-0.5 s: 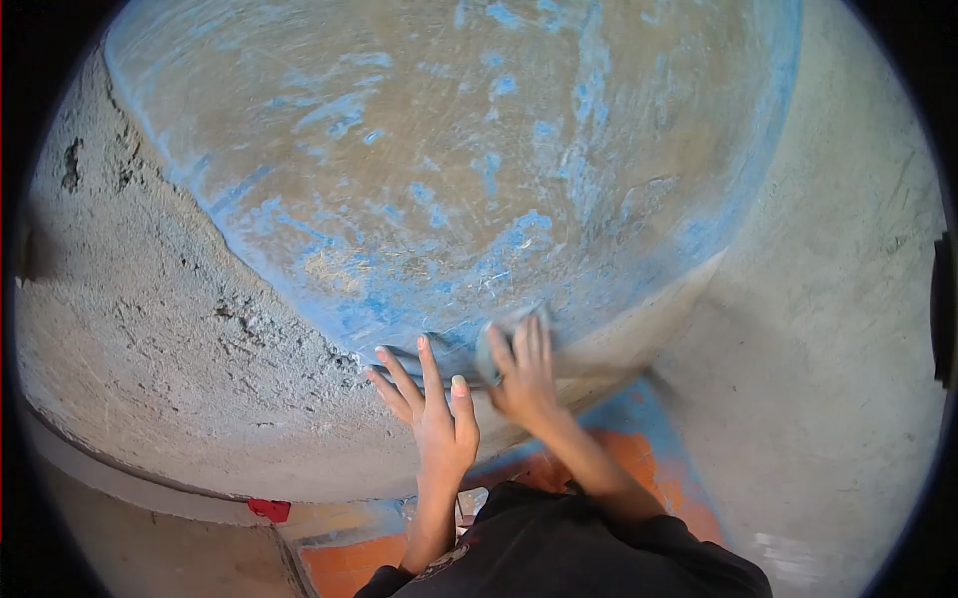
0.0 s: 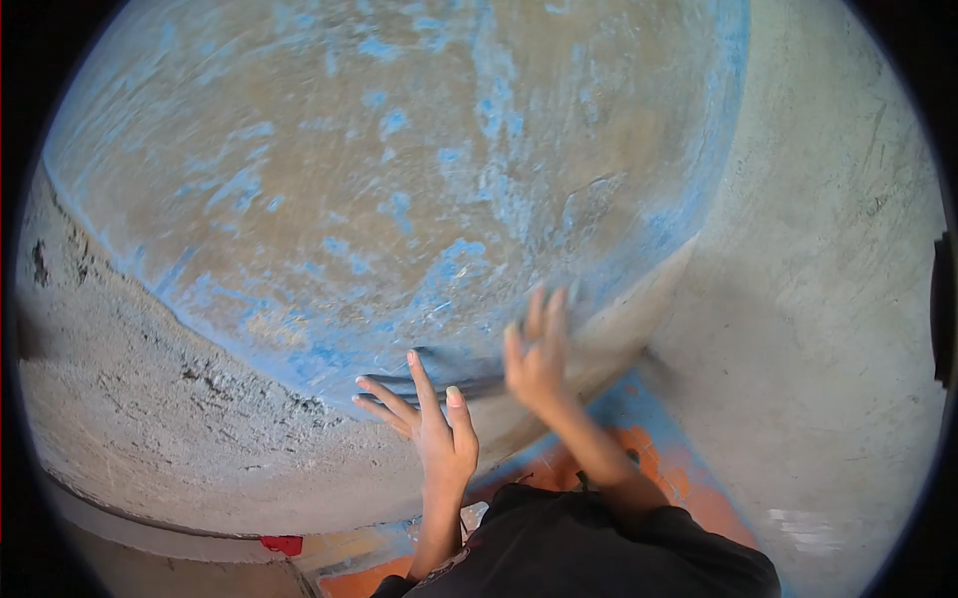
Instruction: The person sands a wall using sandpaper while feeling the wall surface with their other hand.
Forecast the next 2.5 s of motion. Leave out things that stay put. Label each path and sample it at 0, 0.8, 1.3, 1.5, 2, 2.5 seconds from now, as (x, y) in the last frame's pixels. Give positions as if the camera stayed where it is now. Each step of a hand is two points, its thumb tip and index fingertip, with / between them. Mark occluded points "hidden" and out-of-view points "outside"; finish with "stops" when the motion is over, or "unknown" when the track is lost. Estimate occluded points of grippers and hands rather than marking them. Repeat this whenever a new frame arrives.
folded blue-gray sandpaper: (543, 315) (676, 229) (680, 215) (709, 146) (651, 192) (543, 221)
left hand: (452, 394)/(410, 357) (656, 246)/(624, 213) (658, 234)/(627, 207) (650, 239)/(619, 213) (602, 272)/(564, 247) (482, 360)/(435, 334)
right hand: (507, 335)/(541, 289) (653, 244)/(671, 215) (658, 233)/(675, 197) (683, 164)/(700, 128) (623, 236)/(637, 179) (517, 289)/(518, 216)

